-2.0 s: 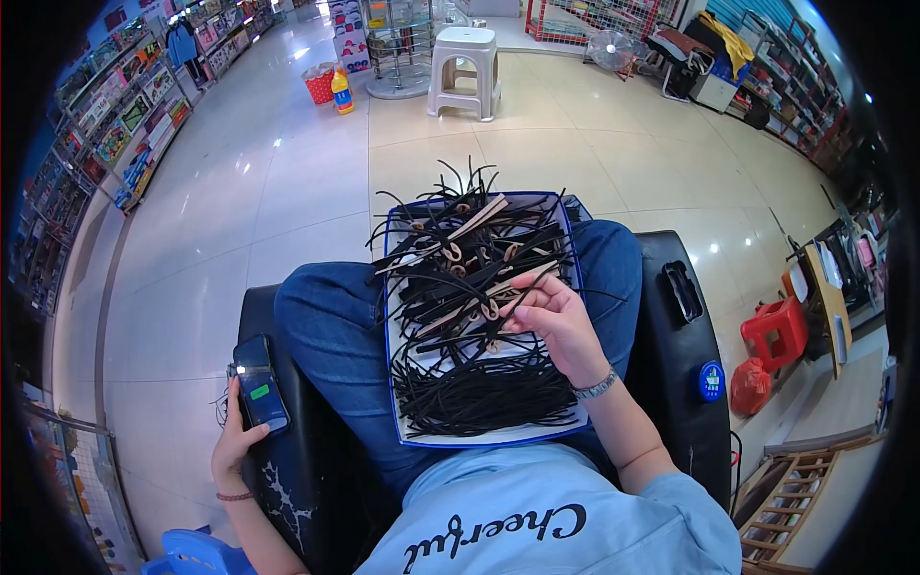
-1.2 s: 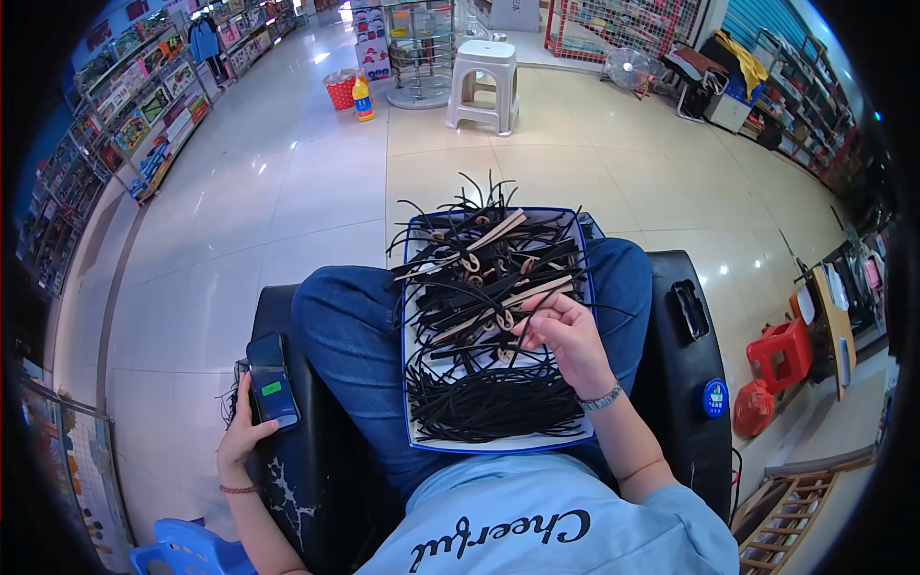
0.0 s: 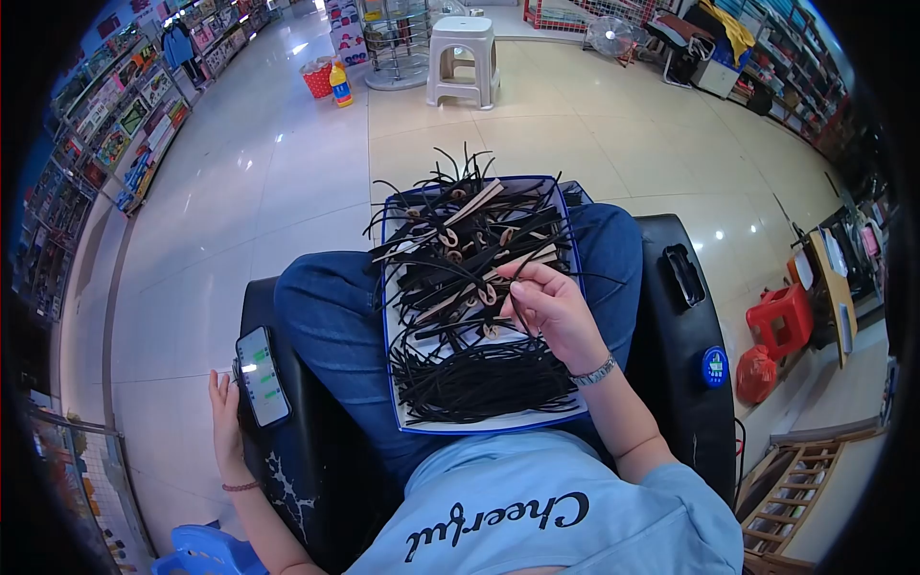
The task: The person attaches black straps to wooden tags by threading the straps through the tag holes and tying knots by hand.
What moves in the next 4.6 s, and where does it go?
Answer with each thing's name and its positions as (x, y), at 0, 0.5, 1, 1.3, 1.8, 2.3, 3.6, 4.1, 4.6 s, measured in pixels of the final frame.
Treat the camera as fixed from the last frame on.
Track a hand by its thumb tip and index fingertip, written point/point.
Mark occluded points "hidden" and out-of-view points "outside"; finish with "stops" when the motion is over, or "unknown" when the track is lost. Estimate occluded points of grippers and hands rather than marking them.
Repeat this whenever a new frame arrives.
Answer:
black and tan strap piece with thin cords: (499, 287) (493, 288) (492, 292) (483, 296) (498, 297) (509, 295) (489, 295) (483, 287) (485, 302)
left hand: (239, 392)/(217, 370) (273, 429)/(235, 368) (273, 415)/(237, 367) (247, 382)/(229, 364) (240, 354)/(234, 348) (258, 328)/(236, 312) (480, 286)/(478, 286) (480, 280)/(481, 282) (473, 265)/(479, 270)
right hand: (516, 287)/(501, 271) (510, 307)/(494, 274) (506, 310)/(494, 282) (511, 311)/(494, 296) (541, 304)/(540, 296) (543, 298)/(545, 291) (500, 279)/(495, 277) (493, 274)/(481, 281) (491, 334)/(480, 315)

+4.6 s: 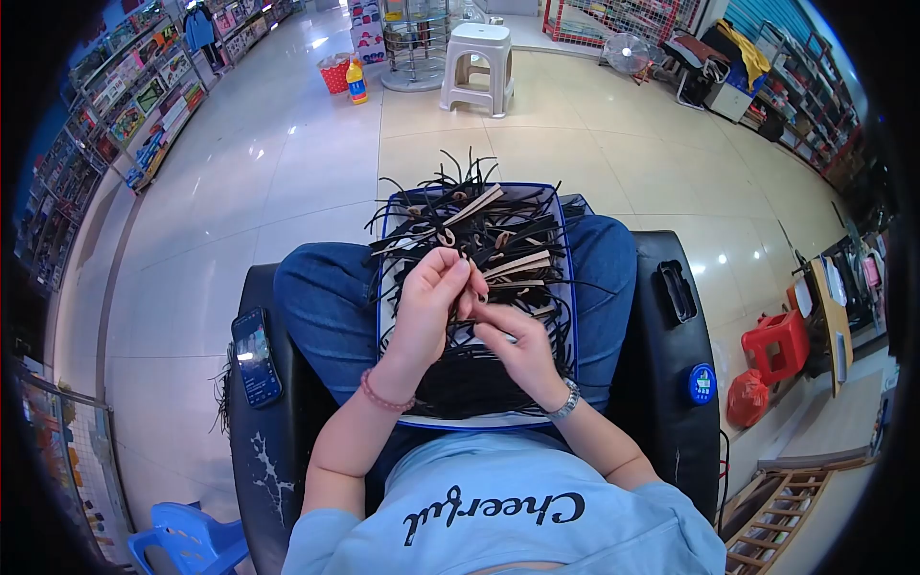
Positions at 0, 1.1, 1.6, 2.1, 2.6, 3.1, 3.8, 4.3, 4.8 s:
black and tan strap piece with thin cords: (474, 299) (497, 293) (543, 281) (541, 286) (529, 297) (542, 301) (522, 314) stops
left hand: (465, 262)/(470, 268) (512, 239)/(504, 235) (538, 275)/(532, 270) (524, 287)/(520, 294) (519, 301)/(517, 309) (531, 307)/(538, 317) (518, 306)/(519, 306) (519, 314)/(519, 305) (524, 320)/(516, 305)
right hand: (478, 331)/(470, 312) (538, 308)/(536, 293) (537, 294)/(557, 263) (544, 304)/(558, 283) (530, 314)/(547, 302) (546, 315)/(542, 290) (529, 323)/(515, 315) (525, 316)/(516, 310) (528, 324)/(517, 319)

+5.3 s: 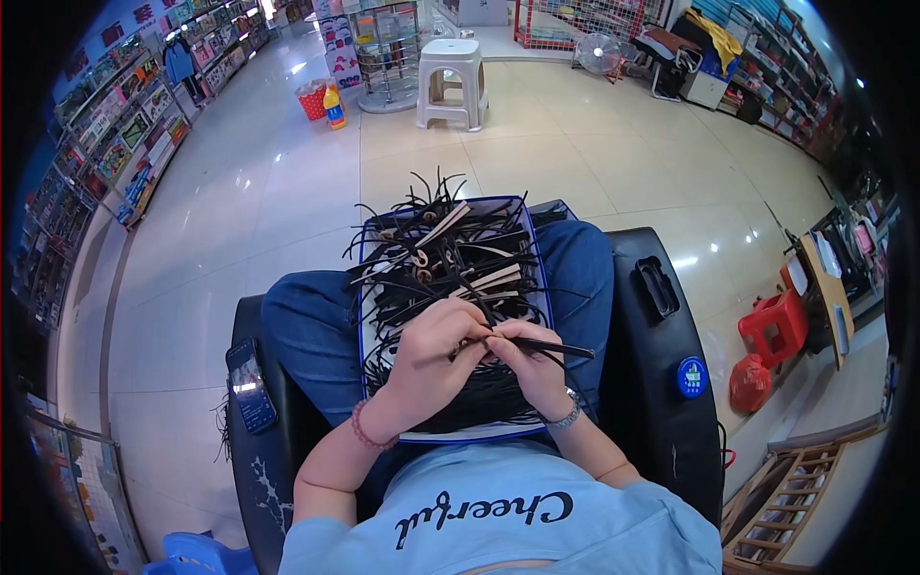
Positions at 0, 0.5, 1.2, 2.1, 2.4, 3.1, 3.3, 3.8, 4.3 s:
black and tan strap piece with thin cords: (487, 333) (498, 334) (477, 354) (480, 349) (496, 342) (493, 340) (491, 341) (495, 340) (488, 342)
left hand: (487, 344)/(484, 336) (489, 343)/(499, 314) (475, 337)/(485, 340) (419, 275)/(430, 269) (465, 321)/(486, 303) (473, 333)/(491, 316) (475, 334)/(491, 317) (481, 342)/(505, 317) (469, 318)/(473, 281)
right hand: (490, 342)/(486, 336) (497, 342)/(493, 334) (476, 367)/(477, 354) (488, 359)/(483, 359) (501, 350)/(493, 344) (498, 350)/(490, 342) (496, 351)/(487, 344) (498, 343)/(491, 341) (494, 343)/(489, 337)

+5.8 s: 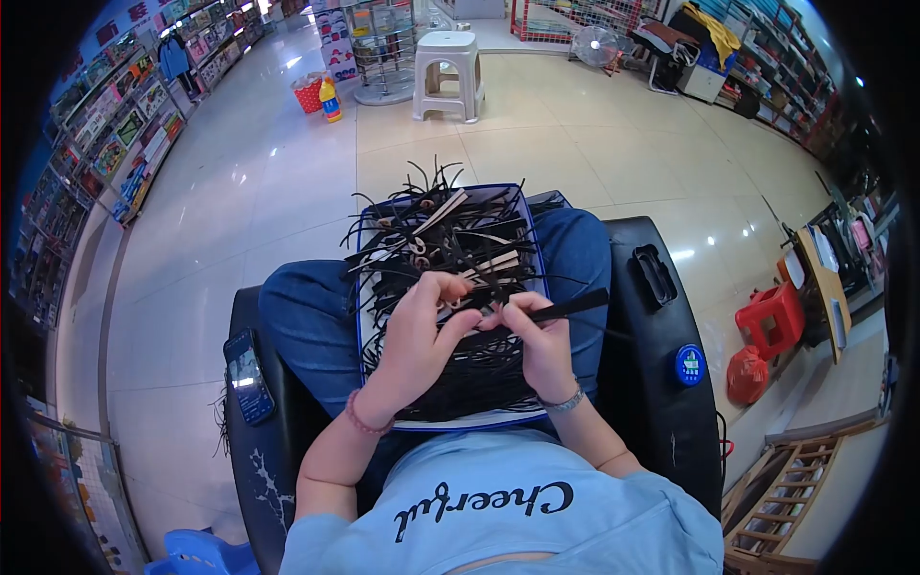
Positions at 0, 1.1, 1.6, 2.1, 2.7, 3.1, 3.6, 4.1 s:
black and tan strap piece with thin cords: (493, 312) (494, 313) (483, 327) (482, 342) (481, 367) (496, 362) (505, 351) (491, 356)
left hand: (472, 313)/(461, 297) (473, 302)/(481, 295) (468, 315)/(482, 311) (471, 313)/(472, 307) (493, 304)/(494, 296) (490, 365)/(501, 350) (486, 359)/(494, 346) (474, 356)/(489, 350)
right hand: (505, 311)/(499, 308) (508, 307)/(498, 313) (487, 325)/(482, 323) (485, 345)/(493, 330) (473, 369)/(443, 339) (475, 376)/(477, 383) (478, 367)/(475, 368) (488, 359)/(471, 309)

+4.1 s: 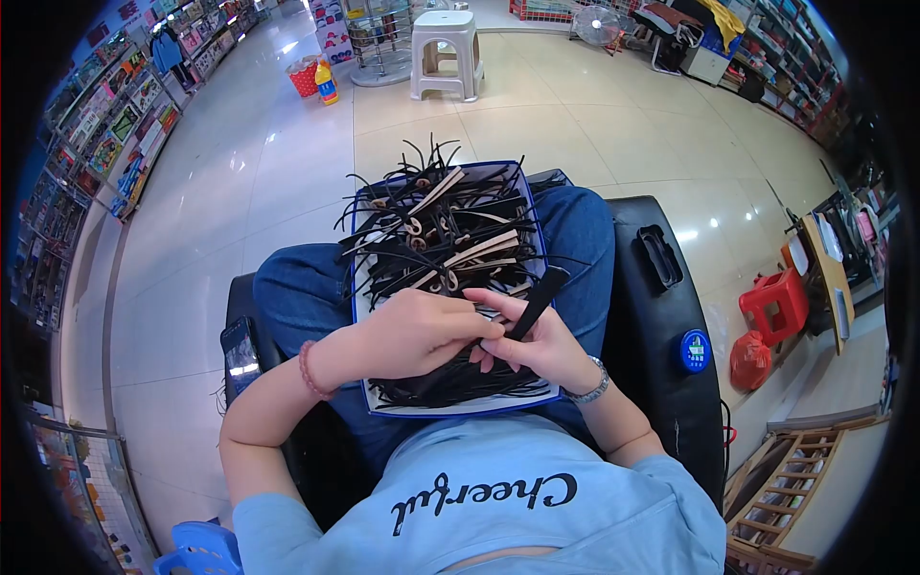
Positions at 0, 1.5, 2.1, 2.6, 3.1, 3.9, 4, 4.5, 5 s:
black and tan strap piece with thin cords: (489, 342) (483, 328) (483, 323) (492, 316) (484, 305) (474, 316) (471, 316) (485, 321) (484, 318)
left hand: (471, 342)/(486, 336) (417, 300)/(423, 273) (485, 332)/(474, 313) (473, 318)/(478, 311) (455, 314)/(460, 307) (466, 315)/(469, 299) (443, 294)/(452, 289) (465, 325)/(462, 324) (463, 318)/(462, 319)
right hand: (486, 345)/(467, 292) (485, 331)/(486, 274) (480, 332)/(481, 277) (484, 323)/(472, 281) (490, 314)/(492, 260) (474, 330)/(478, 269) (477, 329)/(483, 266) (487, 325)/(503, 268) (486, 329)/(488, 276)

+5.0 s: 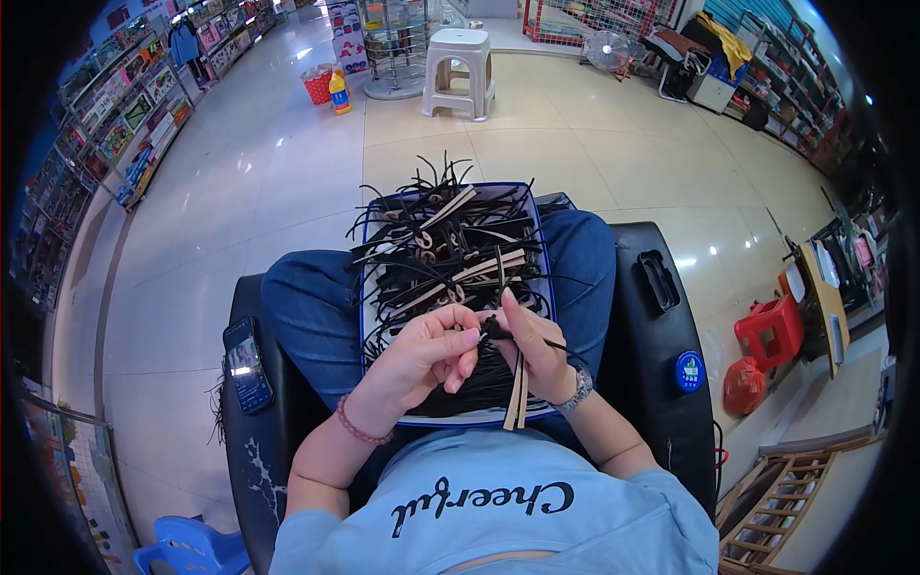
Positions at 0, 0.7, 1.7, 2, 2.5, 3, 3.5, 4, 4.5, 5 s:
black and tan strap piece with thin cords: (493, 329) (487, 334) (497, 335) (494, 338) (496, 344) (490, 345) (489, 364) (490, 337) (484, 308) (504, 293)
left hand: (474, 328)/(472, 329) (475, 330)/(480, 316) (458, 316)/(476, 293) (473, 332)/(490, 316) (437, 312)/(455, 297) (470, 337)/(489, 327) (471, 364)/(472, 360) (480, 341)/(469, 338) (471, 310)/(456, 301) (475, 319)/(471, 305)
right hand: (493, 341)/(500, 290) (495, 348)/(478, 306) (501, 345)/(495, 278) (498, 343)/(487, 281) (502, 343)/(484, 287) (495, 350)/(479, 290) (499, 364)/(459, 305) (500, 342)/(477, 268) (490, 319)/(495, 268) (533, 286)/(511, 254)

